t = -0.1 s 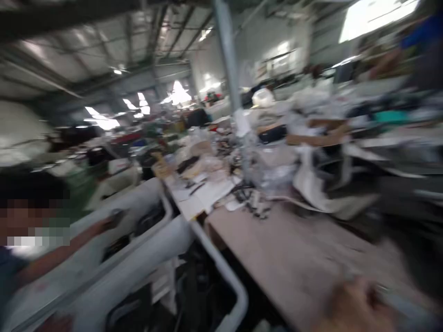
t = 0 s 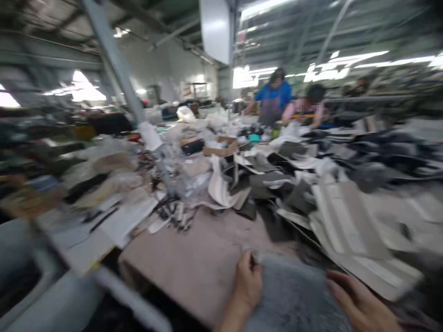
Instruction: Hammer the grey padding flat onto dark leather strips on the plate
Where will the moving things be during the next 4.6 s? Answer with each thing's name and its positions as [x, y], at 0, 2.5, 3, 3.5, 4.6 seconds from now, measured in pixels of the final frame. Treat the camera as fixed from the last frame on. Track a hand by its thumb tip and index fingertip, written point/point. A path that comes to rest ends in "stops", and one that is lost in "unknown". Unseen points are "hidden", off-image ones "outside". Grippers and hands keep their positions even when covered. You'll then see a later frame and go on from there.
red-handled claw hammer: hidden hidden [375, 303] hidden outside
small metal punch: [255, 258] [264, 251] [270, 259] [269, 259] [242, 230]
grey work plate: [294, 297] [328, 324] stops
dark leather panel with wrapped handle: [347, 219] [289, 318] [290, 321] [286, 315] [277, 299]
left hand: [262, 263]/[262, 260] [268, 258]/[270, 255] [269, 265]/[277, 266] [270, 265]/[276, 265] [253, 232]/[246, 231]

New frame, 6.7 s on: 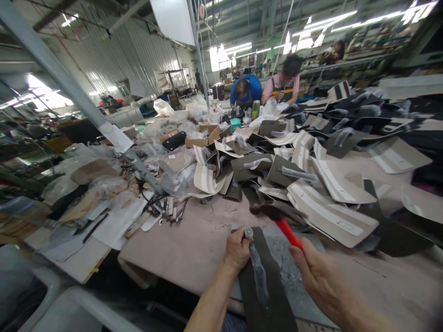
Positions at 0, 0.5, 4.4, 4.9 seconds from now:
red-handled claw hammer: [292, 238] [277, 249] [360, 278] [360, 278]
dark leather panel with wrapped handle: [332, 214] [332, 214] [317, 208] [322, 214]
right hand: [288, 252]/[294, 262] [285, 254]/[295, 265] [326, 214]/[332, 209] [317, 196]/[325, 196]

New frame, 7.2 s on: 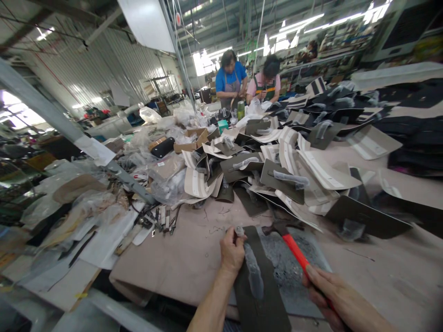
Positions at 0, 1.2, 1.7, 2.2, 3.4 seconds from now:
red-handled claw hammer: [300, 257] hidden [311, 257] [311, 257] [305, 252]
small metal punch: [239, 232] [241, 233] [211, 221] [218, 225] [238, 234]
dark leather panel with wrapped handle: [256, 279] [255, 276] [242, 272] [249, 278] [256, 279]
left hand: [242, 236]/[244, 232] [243, 240]/[246, 236] [218, 219]/[217, 221] [227, 227]/[222, 220] [241, 238]/[243, 234]

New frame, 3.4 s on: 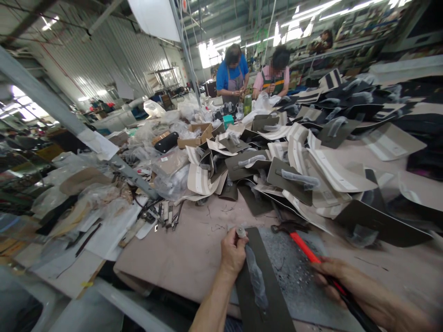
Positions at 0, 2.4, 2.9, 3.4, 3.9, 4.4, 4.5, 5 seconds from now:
red-handled claw hammer: [311, 257] [320, 266] [320, 266] [320, 266] [320, 266] [324, 267] [327, 268] [296, 239]
small metal punch: [241, 234] hidden [230, 240] [220, 244] [240, 225] [244, 227] [244, 227] [248, 230]
dark leather panel with wrapped handle: [291, 180] [291, 180] [287, 174] [256, 273] [259, 273] stops
right hand: [310, 261]/[317, 273] [237, 225]/[232, 212] [303, 178]/[306, 180] [258, 262]/[256, 255] [266, 264]/[262, 258] [336, 285]/[340, 294] [335, 288]/[342, 297] [298, 255]/[306, 266]

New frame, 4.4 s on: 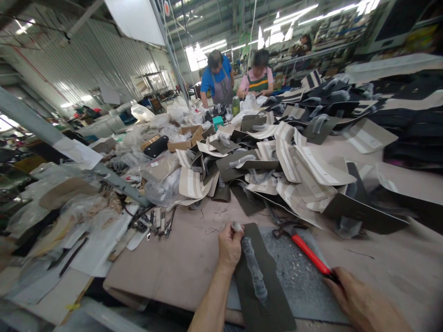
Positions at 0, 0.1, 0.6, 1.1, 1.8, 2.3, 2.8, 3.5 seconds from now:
red-handled claw hammer: [316, 261] [319, 262] [286, 237] [279, 249] [316, 262] stops
small metal punch: [237, 228] [237, 228] [242, 231] [243, 235] [239, 230] [195, 221] [237, 229] [240, 232]
dark leather panel with wrapped handle: [258, 275] [258, 275] [257, 277] [258, 280] [252, 275] [240, 282] [257, 280] [262, 283]
left hand: [241, 231]/[243, 229] [242, 232]/[244, 230] [243, 237]/[247, 234] [243, 238]/[247, 234] [243, 233]/[242, 231] [206, 224]/[202, 219] [243, 233]/[242, 231] [245, 236]/[246, 235]
right hand: [328, 278]/[333, 286] [327, 282]/[334, 289] [290, 253]/[298, 263] [287, 252]/[294, 261] [269, 283]/[245, 270] [248, 255]/[245, 254] [249, 267]/[250, 254] [323, 272]/[327, 273]

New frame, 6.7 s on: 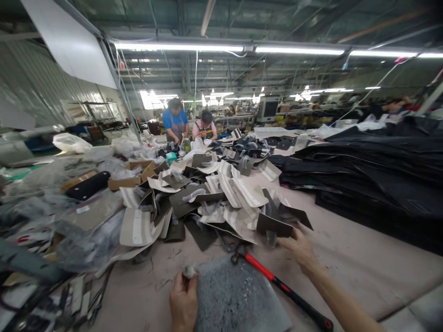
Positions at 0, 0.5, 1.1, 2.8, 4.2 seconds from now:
small metal punch: [189, 273] [179, 277] [195, 280] [203, 285] [172, 276]
dark leather panel with wrapped handle: [274, 228] [258, 265] outside outside [222, 330]
left hand: [198, 272]/[194, 271] [184, 275]/[182, 275] [202, 280]/[202, 279] [205, 294]/[209, 289] [182, 276]/[177, 273]

